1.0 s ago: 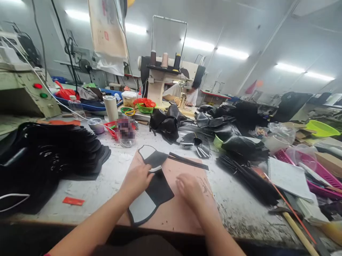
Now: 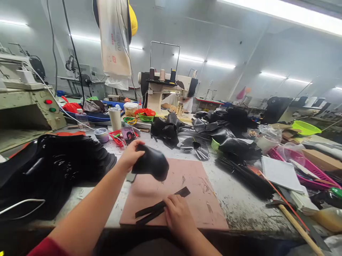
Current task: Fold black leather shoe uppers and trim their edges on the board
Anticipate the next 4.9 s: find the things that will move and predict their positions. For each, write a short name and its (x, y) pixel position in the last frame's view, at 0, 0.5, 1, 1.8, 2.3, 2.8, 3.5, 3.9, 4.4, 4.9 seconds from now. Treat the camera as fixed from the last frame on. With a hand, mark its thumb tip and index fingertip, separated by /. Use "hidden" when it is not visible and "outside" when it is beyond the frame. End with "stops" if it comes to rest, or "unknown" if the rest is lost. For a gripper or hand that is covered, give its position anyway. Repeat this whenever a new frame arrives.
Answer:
black leather shoe upper: (148, 161) (148, 170) (151, 168) (167, 167) (164, 178) (164, 180) (165, 183) stops
narrow black strip: (162, 203) (163, 203) (163, 203) (174, 204) stops
narrow black strip: (160, 211) (162, 210) (162, 210) (174, 209) (171, 210) (158, 212) (157, 214) (159, 215) (164, 213) (165, 213)
left hand: (145, 151)/(143, 143) (146, 188)/(145, 180) (141, 176)/(136, 169) (159, 207)/(161, 205) (149, 192)/(145, 193) (141, 220)/(146, 220) (146, 224)/(147, 220) (151, 226)/(148, 221) (156, 226)/(156, 207) (161, 227)/(161, 206)
right hand: (167, 209)/(161, 201) (161, 173)/(166, 179) (164, 176)/(169, 176) (171, 170)/(171, 177) (160, 193)/(160, 201) unknown

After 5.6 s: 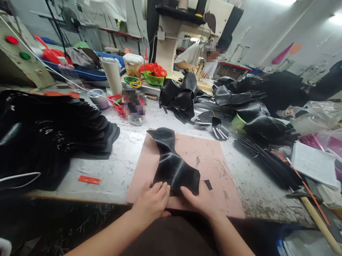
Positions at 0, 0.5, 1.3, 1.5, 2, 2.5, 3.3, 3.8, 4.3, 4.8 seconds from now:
black leather shoe upper: (171, 165) (167, 166) (165, 169) (166, 169) (166, 167) (168, 167) (165, 166) stops
narrow black strip: (179, 191) (167, 187) (144, 181) (142, 180) (141, 178) stops
left hand: (171, 210)/(170, 188) (164, 213)/(165, 207) (157, 181)/(153, 171) (159, 182)/(158, 177) (160, 184)/(156, 180) (162, 186)/(160, 180) unknown
right hand: (181, 186)/(179, 177) (180, 183)/(176, 175) (176, 192)/(170, 180) (173, 192)/(170, 186) (169, 193)/(171, 187) (171, 192)/(173, 186) (171, 190)/(173, 188) (176, 189)/(172, 185) (175, 189)/(170, 183) (176, 190)/(174, 187)

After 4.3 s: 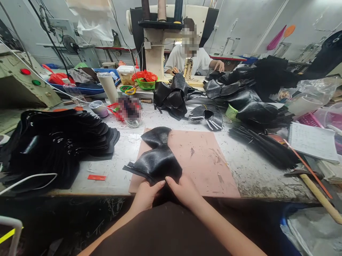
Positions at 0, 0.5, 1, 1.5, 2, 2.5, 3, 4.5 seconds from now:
narrow black strip: (135, 172) (136, 172) (136, 173) (137, 171) (138, 168) (138, 166) (138, 167) (138, 179)
left hand: (167, 180)/(163, 175) (167, 178)/(166, 178) (168, 180)/(165, 177) (168, 180)/(163, 177) (171, 183)/(167, 179) (173, 182)/(170, 181) (176, 182)/(173, 179) (164, 180)/(163, 179)
right hand: (168, 177)/(166, 173) (170, 178)/(169, 176) (171, 178)/(176, 184) (175, 177)/(177, 180) stops

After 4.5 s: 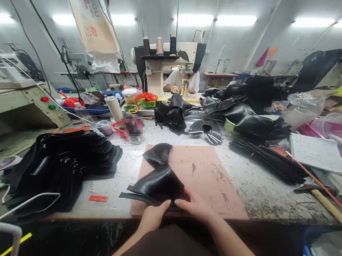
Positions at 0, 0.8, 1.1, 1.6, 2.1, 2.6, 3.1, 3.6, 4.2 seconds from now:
black leather shoe upper: (159, 178) (166, 178) (166, 177) (169, 174) stops
narrow black strip: (144, 194) (175, 200) (175, 196) stops
narrow black strip: (141, 198) (179, 202) (180, 200) (180, 200) (184, 202) stops
thin pale marking pen: hidden hidden (220, 175) (230, 180) (205, 197) (194, 198) stops
left hand: (168, 200)/(166, 199) (177, 222)/(179, 222) (175, 211)/(175, 212) (175, 210)/(178, 214) (181, 208)/(180, 212) stops
right hand: (176, 201)/(175, 195) (203, 178)/(203, 174) (228, 183)/(220, 175) (236, 183)/(231, 175) (194, 193)/(191, 198) (189, 193)/(188, 201) stops

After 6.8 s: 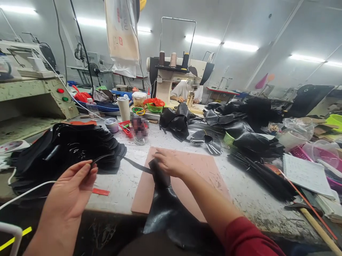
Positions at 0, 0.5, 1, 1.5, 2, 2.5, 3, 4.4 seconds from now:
black leather shoe upper: (168, 210) (175, 215) (173, 222) (174, 222) (174, 222) (174, 223) (174, 224) (178, 222)
narrow black strip: (142, 168) (162, 184) hidden hidden hidden hidden hidden hidden
narrow black strip: hidden (125, 142) (172, 178) (177, 183) (175, 187) (176, 186) (176, 185) (171, 200)
right hand: (161, 162)/(155, 158) (171, 182)/(171, 187) (165, 203)/(164, 204) (169, 208)/(168, 209) (171, 205)/(173, 209) (173, 203)/(176, 209) stops

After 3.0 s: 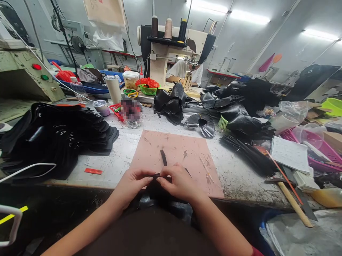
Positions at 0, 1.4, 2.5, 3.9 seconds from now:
black leather shoe upper: (160, 197) (165, 195) (164, 201) (166, 193)
narrow black strip: (163, 164) (157, 177) hidden (163, 176)
left hand: (154, 179)/(155, 174) (150, 184)/(153, 184) (152, 189)/(154, 191) (161, 179)/(157, 180)
right hand: (159, 179)/(162, 183) (159, 181)/(163, 184) (160, 183)/(162, 187) (169, 177)/(170, 180)

